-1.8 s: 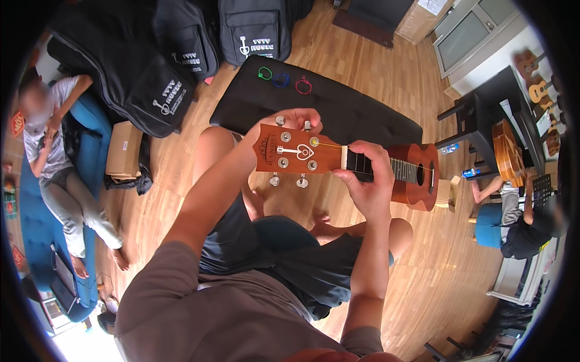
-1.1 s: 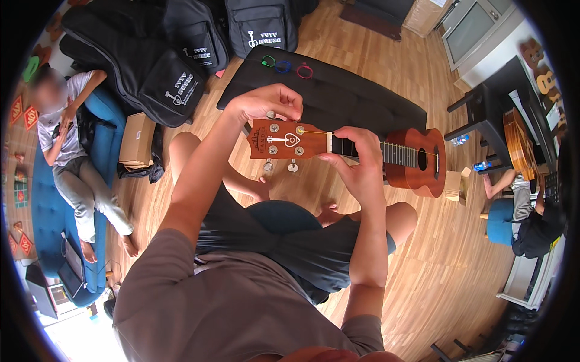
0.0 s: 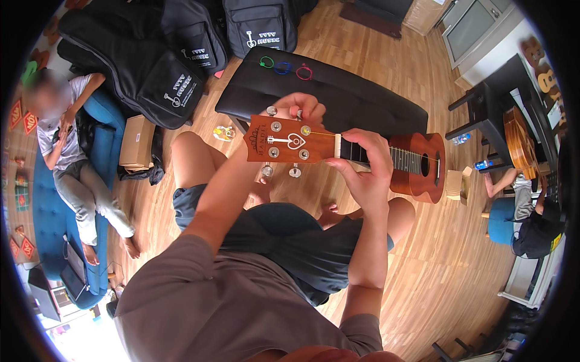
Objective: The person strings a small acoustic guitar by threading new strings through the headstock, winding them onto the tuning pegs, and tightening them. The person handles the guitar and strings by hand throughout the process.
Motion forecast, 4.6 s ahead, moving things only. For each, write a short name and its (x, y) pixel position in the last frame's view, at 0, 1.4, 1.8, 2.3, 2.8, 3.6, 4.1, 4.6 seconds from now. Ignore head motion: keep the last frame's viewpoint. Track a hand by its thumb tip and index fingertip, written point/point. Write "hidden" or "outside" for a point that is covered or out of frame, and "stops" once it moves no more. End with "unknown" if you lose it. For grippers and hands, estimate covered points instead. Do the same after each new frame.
small brown wooden guitar (ukulele): (362, 152) (366, 150) (369, 154) (367, 152) (381, 153) (344, 148) (342, 149) (340, 155)
left hand: (293, 112)/(298, 118) (280, 116)/(287, 110) (290, 119)/(292, 116) (295, 112)/(296, 114) (295, 129)/(301, 122) (280, 100)/(295, 110) (281, 110)/(295, 101) (292, 118)/(301, 115)
right hand: (323, 162)/(347, 138) (316, 155)/(334, 133) (314, 156)/(334, 135) (309, 154)/(327, 134) (306, 151)/(324, 131) (317, 156)/(336, 135) (324, 157)/(329, 127) (312, 163)/(308, 132)

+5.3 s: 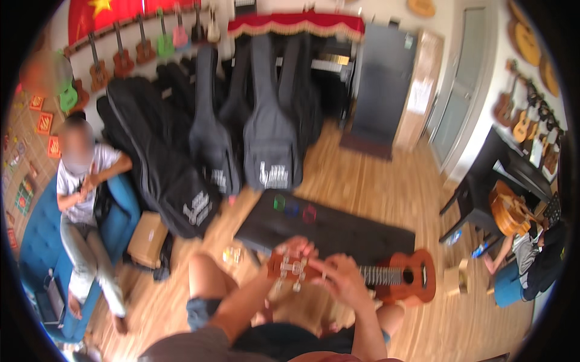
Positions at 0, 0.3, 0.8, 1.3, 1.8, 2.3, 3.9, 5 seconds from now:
small brown wooden guitar (ukulele): (370, 275) (382, 281) (372, 281) (351, 278) (343, 275) (337, 279) (331, 270) (333, 272)
left hand: (296, 246)/(300, 250) (293, 249)/(303, 249) (301, 253)/(306, 251) (304, 255)/(303, 257) (301, 253)/(298, 252) (304, 255)/(311, 257) (305, 249)/(311, 251) (316, 249)/(302, 257)

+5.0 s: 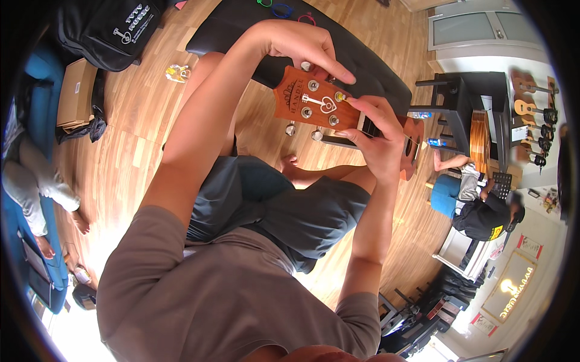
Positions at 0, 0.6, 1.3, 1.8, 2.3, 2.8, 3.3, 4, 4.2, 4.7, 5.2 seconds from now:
small brown wooden guitar (ukulele): (370, 125) (375, 120) (377, 115) (379, 113) (385, 109) (401, 79) (373, 59) (368, 55) (365, 56) (358, 55) (351, 58)
left hand: (350, 80)/(314, 83) (332, 70)/(330, 79) (342, 64)/(344, 68) (337, 52)/(349, 60) (358, 54)/(354, 60) (355, 14)/(371, 21) (319, 5)/(332, 13) (323, 1)/(344, 19) (328, 7)/(346, 24) (330, 7)/(347, 27) outside/(318, 14)
right hand: (339, 133)/(352, 100) (342, 131)/(357, 96) (347, 126)/(368, 92) (347, 119)/(379, 95) (365, 115)/(394, 101) (379, 76)/(402, 73) (355, 59)/(380, 54) (349, 63)/(374, 55) (347, 60)/(369, 48) (346, 58)/(358, 40) (328, 61)/(346, 42)

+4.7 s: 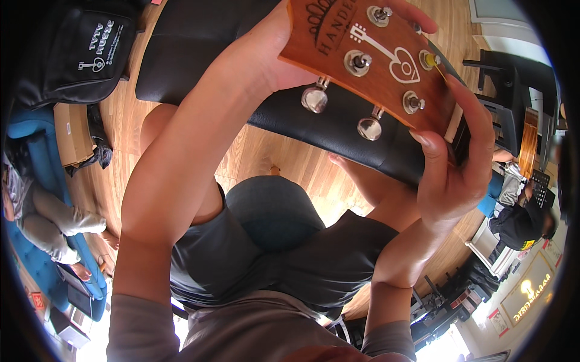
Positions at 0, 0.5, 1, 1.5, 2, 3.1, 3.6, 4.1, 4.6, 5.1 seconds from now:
small brown wooden guitar (ukulele): (449, 118) (433, 122) (451, 152) (445, 149) (439, 129) (429, 125) (442, 134) (449, 133) (444, 118) (450, 121)
left hand: outside/(422, 28) outside outside outside outside outside/(373, 11) outside/(383, 26) (419, 9)/(399, 26) (415, 6)/(404, 27) outside/(399, 19)
right hand: (423, 124)/(455, 81) (382, 126)/(428, 81) (399, 133)/(447, 113) (423, 156)/(463, 147) (463, 148)/(466, 144) (387, 131)/(427, 87) (383, 153)/(426, 69) (369, 149)/(429, 60) (386, 120)/(441, 62) (387, 131)/(445, 70)

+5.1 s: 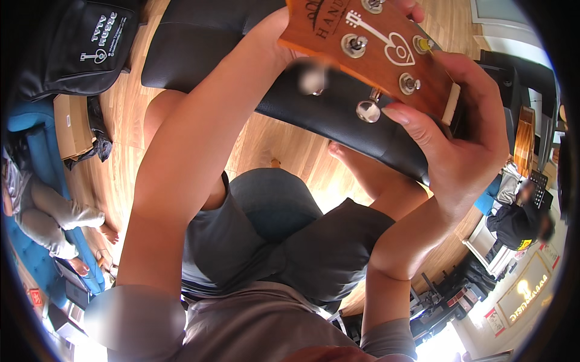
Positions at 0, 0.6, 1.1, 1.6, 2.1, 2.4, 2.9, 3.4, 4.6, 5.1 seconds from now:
small brown wooden guitar (ukulele): (446, 103) (448, 105) (438, 104) (380, 137) (384, 124) (388, 125) (375, 122) (379, 121) (380, 126) (383, 125)
left hand: outside/(396, 11) outside/(387, 0) outside/(376, 16) (363, 75)/(324, 73) (355, 51)/(342, 59) (355, 52)/(351, 63) (350, 54)/(307, 50) (348, 45)/(305, 55) (336, 60)/(301, 60) (349, 56)/(299, 61)
right hand: (387, 110)/(439, 55) (391, 112)/(438, 55) (379, 114)/(427, 58) (335, 146)/(362, 102) (336, 139)/(369, 92) (336, 141)/(373, 92) (333, 132)/(360, 90) (336, 130)/(362, 88) (335, 135)/(364, 94) (335, 135)/(365, 92)

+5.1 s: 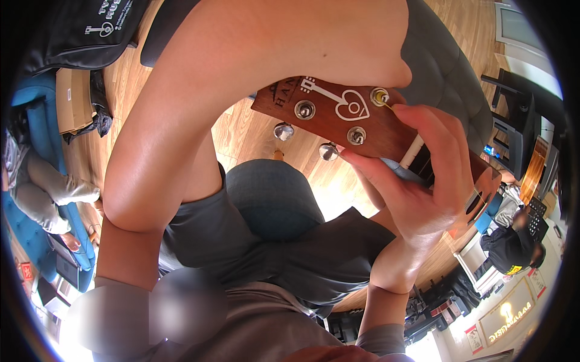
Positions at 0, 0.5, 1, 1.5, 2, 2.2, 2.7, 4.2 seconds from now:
small brown wooden guitar (ukulele): (415, 156) (419, 156) (411, 153) (414, 171) (424, 170) (425, 178) (428, 173) (432, 171)
left hand: (390, 64)/(329, 60) (422, 58)/(368, 66) (394, 59)/(334, 56) (385, 73)/(359, 73) (383, 77)/(326, 56) (384, 74)/(359, 74) (374, 68)/(317, 50) (366, 52)/(333, 48)
right hand: (354, 151)/(401, 111) (355, 152)/(405, 113) (356, 146)/(396, 108) (353, 166)/(398, 124) (346, 154)/(391, 113) (347, 164)/(397, 120) (341, 148)/(385, 102) (343, 141)/(384, 92)

